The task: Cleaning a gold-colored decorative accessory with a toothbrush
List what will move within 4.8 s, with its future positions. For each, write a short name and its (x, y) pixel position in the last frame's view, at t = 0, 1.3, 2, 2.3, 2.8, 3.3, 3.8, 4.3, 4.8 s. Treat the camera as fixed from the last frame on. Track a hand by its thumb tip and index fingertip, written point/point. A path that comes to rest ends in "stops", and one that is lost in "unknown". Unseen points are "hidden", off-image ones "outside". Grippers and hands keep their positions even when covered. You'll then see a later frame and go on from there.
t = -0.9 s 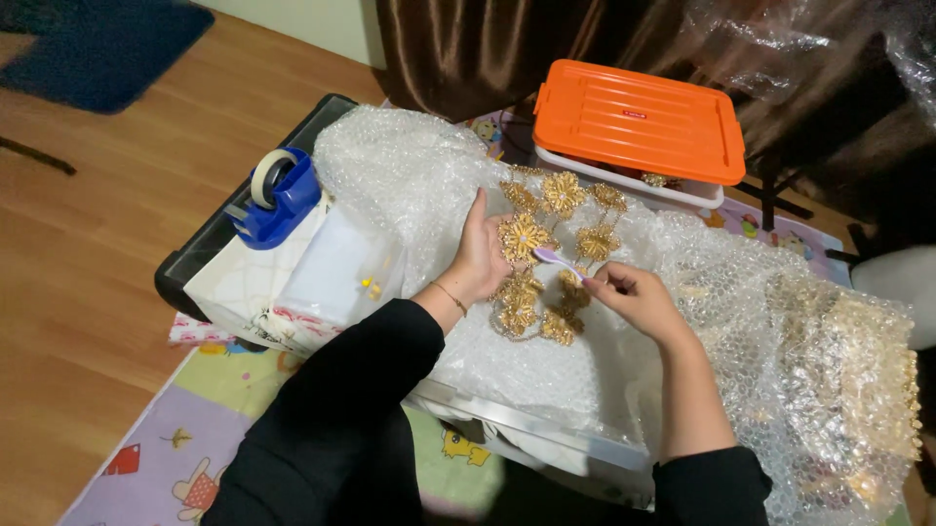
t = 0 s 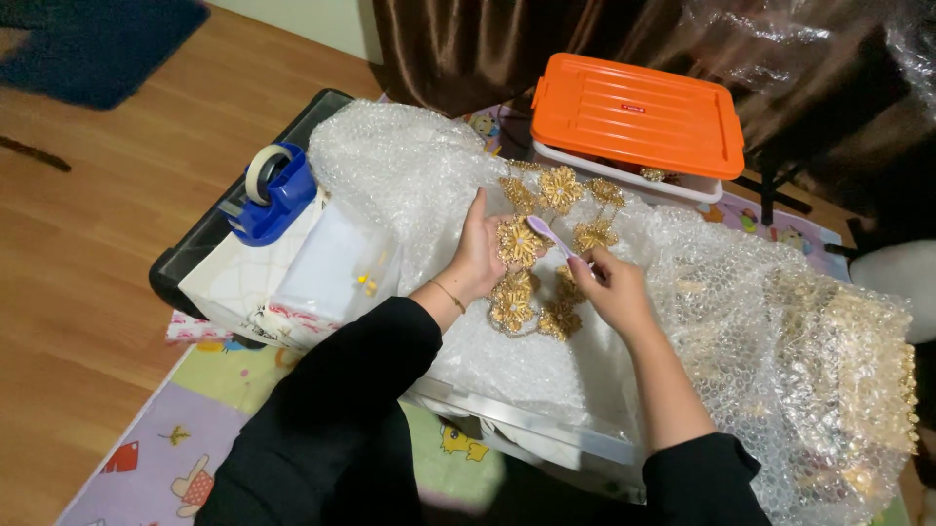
purple toothbrush: (560, 244) (537, 247) (534, 255) (537, 254) (537, 253) (536, 266) (548, 259) (547, 249) (559, 260)
right hand: (573, 265)/(578, 272) (553, 266)/(562, 258) (552, 272)/(563, 275) (556, 271)/(567, 273) (554, 271)/(568, 275) (553, 280)/(569, 284) (564, 274)/(580, 279) (563, 266)/(579, 273) (573, 274)/(587, 276)

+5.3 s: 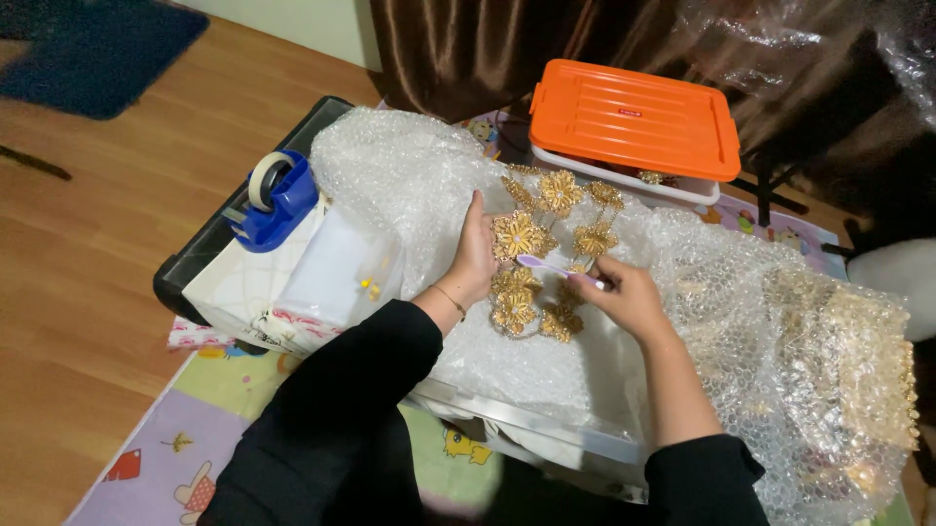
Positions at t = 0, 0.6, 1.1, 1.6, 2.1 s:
purple toothbrush: (557, 270) (573, 251) (569, 254) (565, 259) (573, 245)
left hand: (478, 182)/(523, 207) (466, 190)/(509, 212) stops

